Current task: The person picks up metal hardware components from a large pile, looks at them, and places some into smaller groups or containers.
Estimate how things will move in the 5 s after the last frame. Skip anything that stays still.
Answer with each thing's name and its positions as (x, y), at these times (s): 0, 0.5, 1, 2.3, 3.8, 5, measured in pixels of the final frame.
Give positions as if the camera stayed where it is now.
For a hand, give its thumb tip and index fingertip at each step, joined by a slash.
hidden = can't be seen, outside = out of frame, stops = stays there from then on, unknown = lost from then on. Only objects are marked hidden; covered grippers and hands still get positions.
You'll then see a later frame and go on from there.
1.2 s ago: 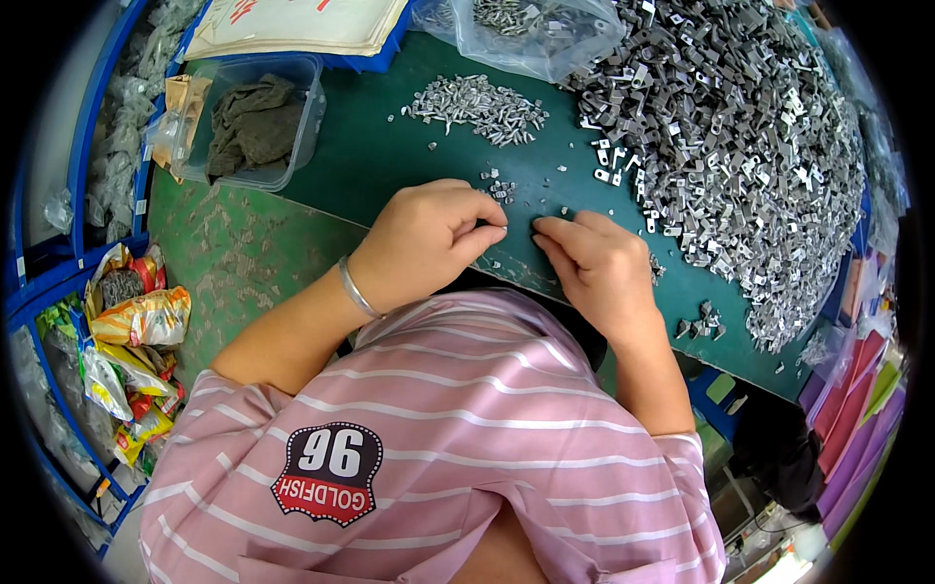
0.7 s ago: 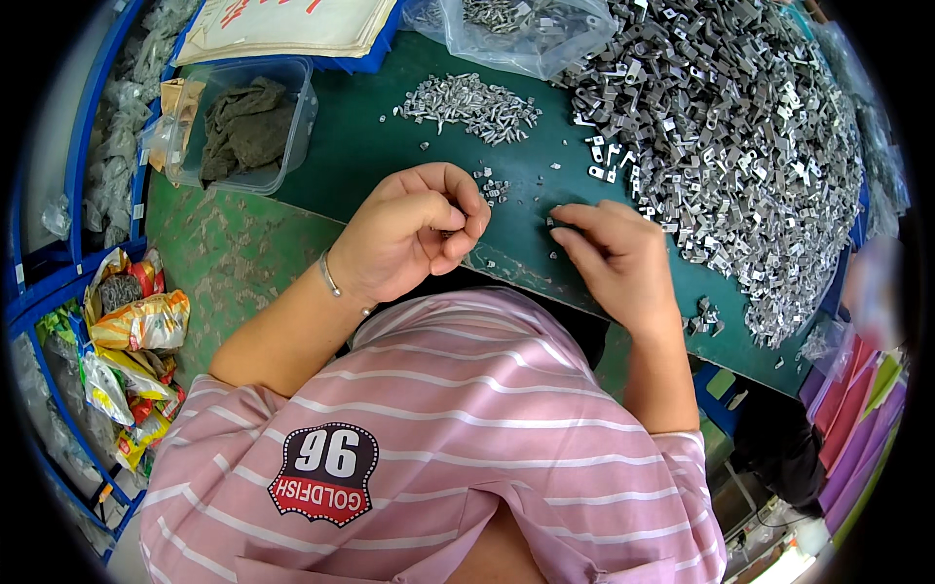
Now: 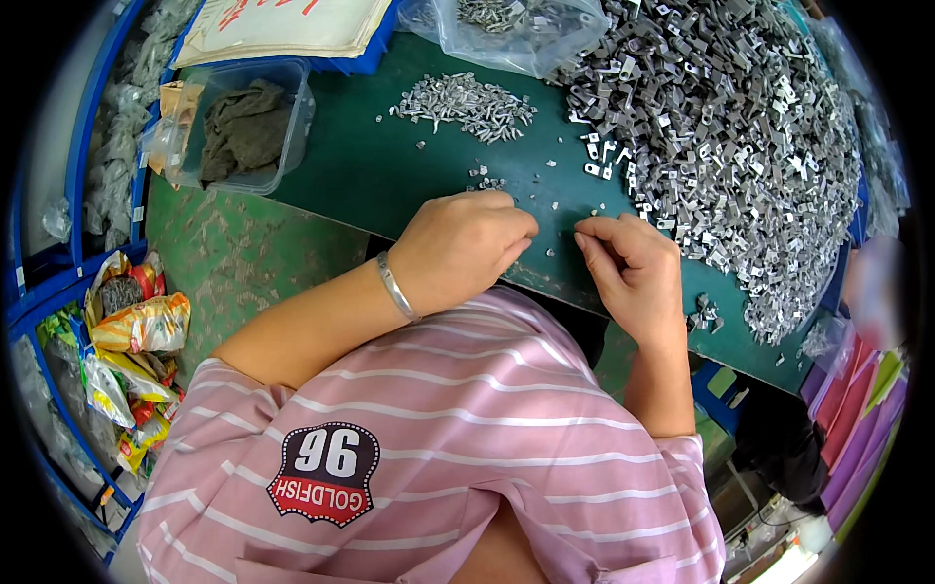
small square metal nut: hidden (522, 231) (513, 221) (525, 242) (547, 244) hidden
small square metal nut: (574, 232) (541, 255) (559, 235) hidden hidden hidden
left hand: (520, 245)/(528, 229) (508, 215)/(516, 216) (496, 209)/(509, 212) (504, 230)/(523, 229) (465, 192)/(471, 177) (474, 186)/(479, 175)
right hand: (586, 236)/(584, 228) (553, 259)/(554, 248) (574, 251)/(573, 237) (534, 249)/(532, 237) (558, 243)/(537, 239) (535, 197)/(532, 187)

